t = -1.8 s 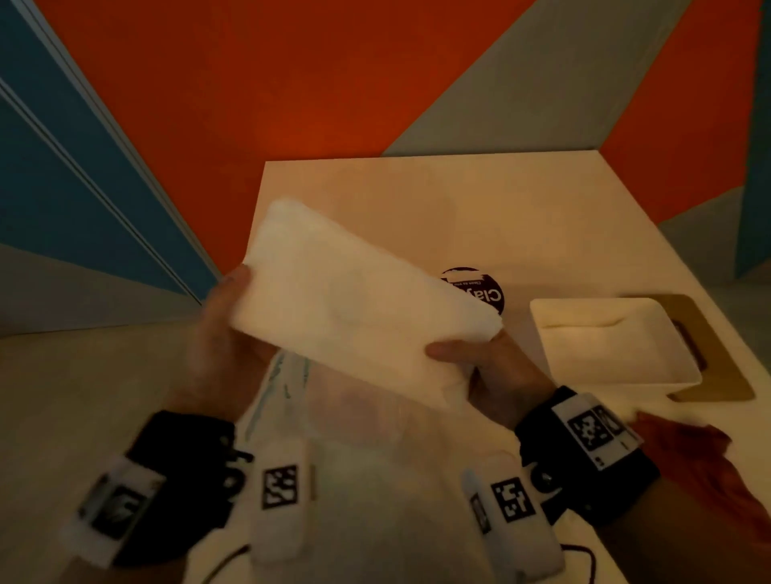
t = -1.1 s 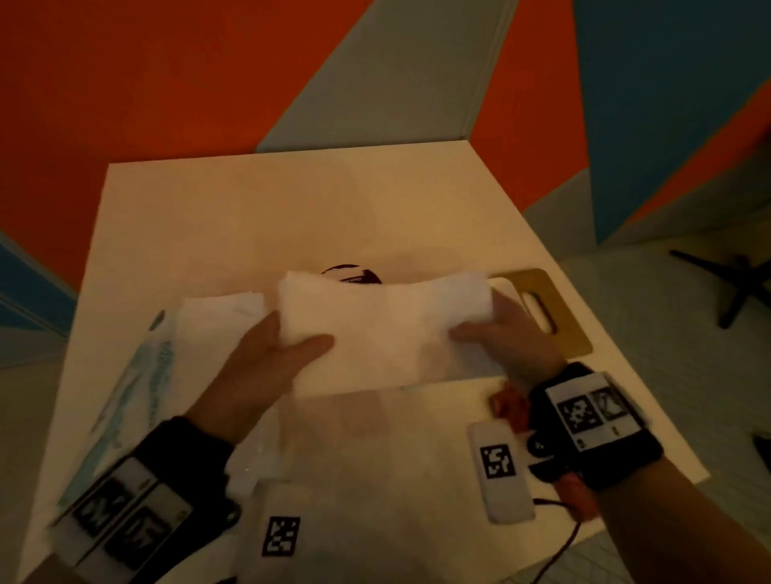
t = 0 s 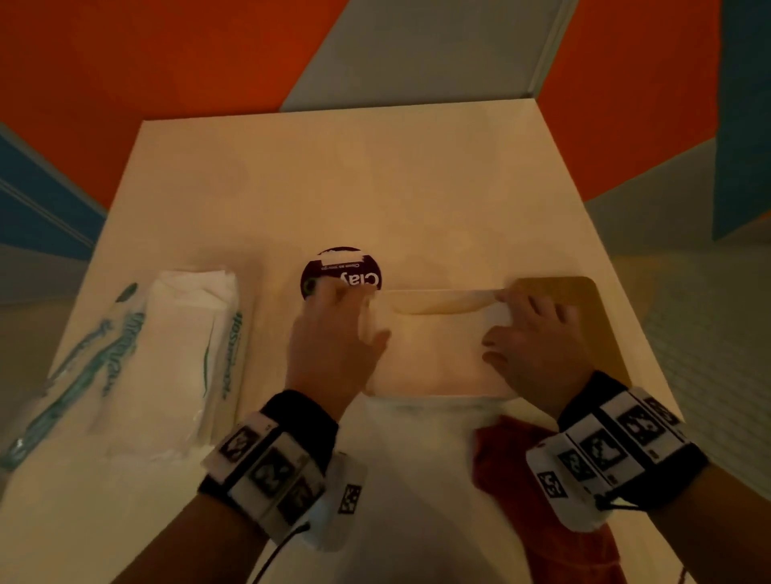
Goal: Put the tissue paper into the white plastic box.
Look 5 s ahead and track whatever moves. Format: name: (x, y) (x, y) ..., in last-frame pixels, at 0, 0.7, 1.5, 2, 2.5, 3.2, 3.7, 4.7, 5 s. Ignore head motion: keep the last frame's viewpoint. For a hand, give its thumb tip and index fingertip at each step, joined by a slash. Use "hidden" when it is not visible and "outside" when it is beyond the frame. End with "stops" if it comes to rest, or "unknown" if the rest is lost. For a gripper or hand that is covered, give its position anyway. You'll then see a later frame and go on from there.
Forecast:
white tissue stack: (175, 355) (175, 355) (156, 355) (31, 355) (113, 389) (449, 340) (441, 345) (454, 352) (439, 353)
left hand: (383, 331)/(367, 286) (174, 379)/(137, 344) (162, 370)/(139, 329) (62, 364)/(50, 318) (125, 349)/(123, 300) (381, 328)/(405, 265) (387, 336)/(396, 292) (393, 320)/(407, 303) (379, 324)/(385, 306)
right hand: (504, 393)/(505, 377) (271, 429)/(276, 412) (186, 456)/(191, 435) (127, 359)/(178, 306) (209, 425)/(204, 379) (494, 320)/(506, 283) (492, 335)/(485, 303) (514, 317)/(500, 302) (501, 319)/(484, 300)

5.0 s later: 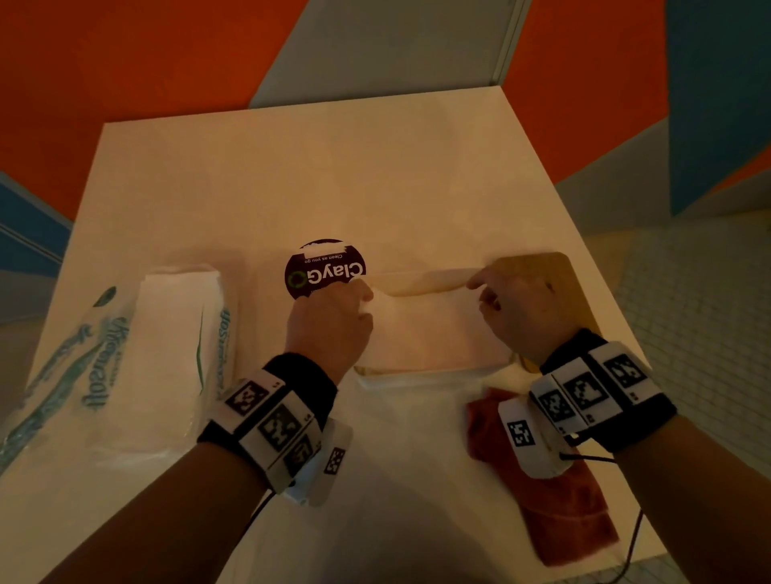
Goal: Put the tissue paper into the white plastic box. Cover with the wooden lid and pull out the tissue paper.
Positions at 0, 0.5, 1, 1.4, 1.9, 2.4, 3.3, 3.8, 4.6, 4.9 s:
white tissue stack: (428, 330) (432, 330) (433, 328) (445, 326) (444, 328) (437, 327) hidden hidden hidden hidden
slotted wooden lid: (548, 295) (548, 295) (548, 295) (548, 295) (548, 295) (546, 299) (452, 296) (438, 301) (435, 314) (442, 316)
left hand: (368, 307)/(372, 291) (391, 354)/(364, 365) (406, 344)/(391, 326) (423, 304)/(430, 269) (429, 320)/(430, 318) (422, 312)/(427, 310) (408, 302)/(419, 297) (375, 271)/(384, 272) (367, 311)/(356, 295) (365, 314)/(355, 297)
right hand: (484, 294)/(466, 278) (484, 309)/(468, 290) (485, 324)/(468, 292) (474, 306)/(472, 302) (511, 308)/(527, 290) (507, 331)/(531, 297) (458, 382)/(422, 304) (448, 364)/(404, 307) (443, 365)/(398, 326) (450, 362)/(402, 321)

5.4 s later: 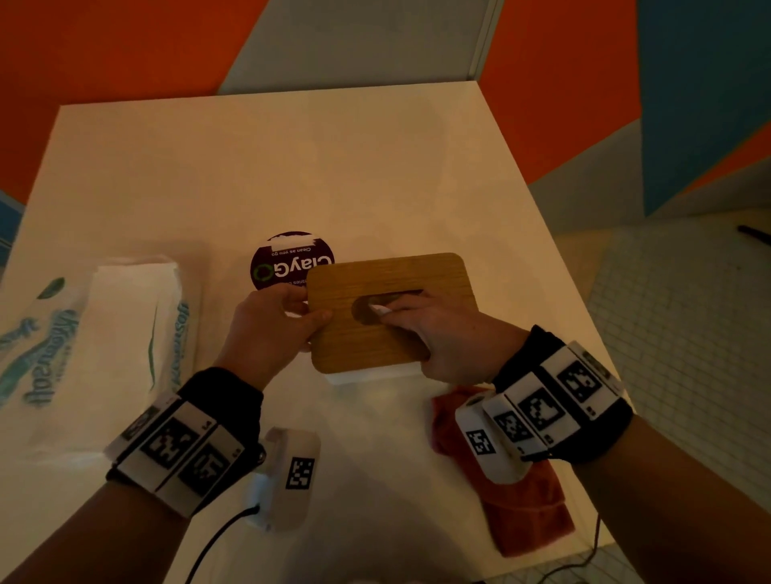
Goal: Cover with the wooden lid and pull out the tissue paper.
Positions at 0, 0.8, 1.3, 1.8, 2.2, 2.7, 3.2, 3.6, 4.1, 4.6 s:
left hand: (328, 306)/(321, 290) (324, 300)/(319, 286) (319, 300)/(316, 285) (327, 304)/(326, 289) (329, 306)/(326, 293) (327, 306)/(323, 300) (327, 312)/(323, 297) (326, 311)/(336, 264) (362, 367)/(343, 284) (364, 356)/(345, 286)
right hand: (417, 354)/(366, 313) (412, 352)/(367, 300) (411, 351)/(368, 307) (409, 360)/(373, 307) (413, 358)/(373, 305) (411, 358)/(372, 308) (415, 359)/(374, 309) (415, 364)/(376, 310) (421, 278)/(406, 270) (445, 274)/(451, 223)

